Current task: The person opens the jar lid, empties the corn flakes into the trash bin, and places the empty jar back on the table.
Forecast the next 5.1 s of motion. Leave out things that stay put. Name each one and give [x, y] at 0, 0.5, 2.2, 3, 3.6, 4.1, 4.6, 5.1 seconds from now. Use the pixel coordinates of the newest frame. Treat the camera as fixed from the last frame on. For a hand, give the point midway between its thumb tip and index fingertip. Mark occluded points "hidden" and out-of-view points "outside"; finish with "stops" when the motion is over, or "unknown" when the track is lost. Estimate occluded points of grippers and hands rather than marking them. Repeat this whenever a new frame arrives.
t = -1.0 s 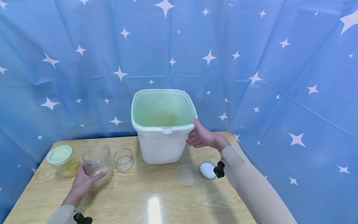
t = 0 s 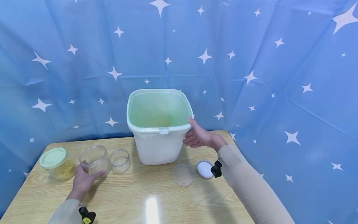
clear corn flakes jar: [60, 169] [60, 169] [60, 169] [65, 168] [65, 169] [58, 171] [63, 169] [82, 169]
light green jar lid: [53, 158] [53, 158] [53, 158] [57, 158] [58, 160] [51, 161] [59, 157] [82, 155]
left hand: [99, 166] [95, 166] [58, 178] [65, 168] [70, 165] [62, 169] [65, 167] [87, 166]

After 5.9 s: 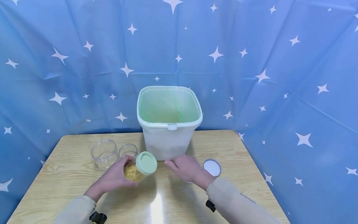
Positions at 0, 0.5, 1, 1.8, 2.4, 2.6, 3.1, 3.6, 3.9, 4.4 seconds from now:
clear corn flakes jar: [136, 170] [151, 172] [155, 174] stops
light green jar lid: [147, 163] [162, 164] [165, 167] stops
left hand: [142, 174] [156, 175] [160, 179] [159, 179] [157, 177] stops
right hand: [173, 168] [165, 170] [166, 174] [167, 170] [168, 168] [168, 165] [169, 171] stops

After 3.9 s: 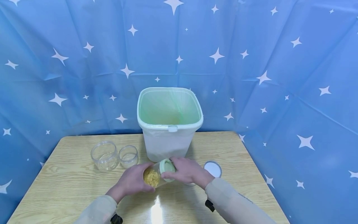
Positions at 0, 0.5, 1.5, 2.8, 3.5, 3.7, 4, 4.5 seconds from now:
light green jar lid: [167, 169] [167, 171] [167, 170] [202, 162] [198, 156] stops
right hand: [170, 171] [168, 171] [167, 171] [205, 161] [202, 156] [203, 155] [203, 158] [204, 160]

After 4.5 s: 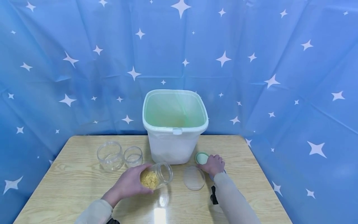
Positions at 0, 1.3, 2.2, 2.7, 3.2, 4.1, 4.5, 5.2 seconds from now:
clear corn flakes jar: [156, 175] [132, 159] [120, 137] [119, 124] [123, 113] [133, 105] [137, 101] [146, 101]
left hand: [156, 179] [134, 162] [122, 140] [119, 127] [124, 116] [134, 108] [137, 105] [144, 101]
right hand: [209, 163] [216, 136] [209, 131] [208, 130] stops

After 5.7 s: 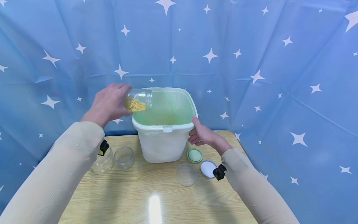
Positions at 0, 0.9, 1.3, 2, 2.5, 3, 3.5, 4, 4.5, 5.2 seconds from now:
clear corn flakes jar: [138, 100] [142, 101] [143, 102] [146, 101] [146, 103] [145, 102] stops

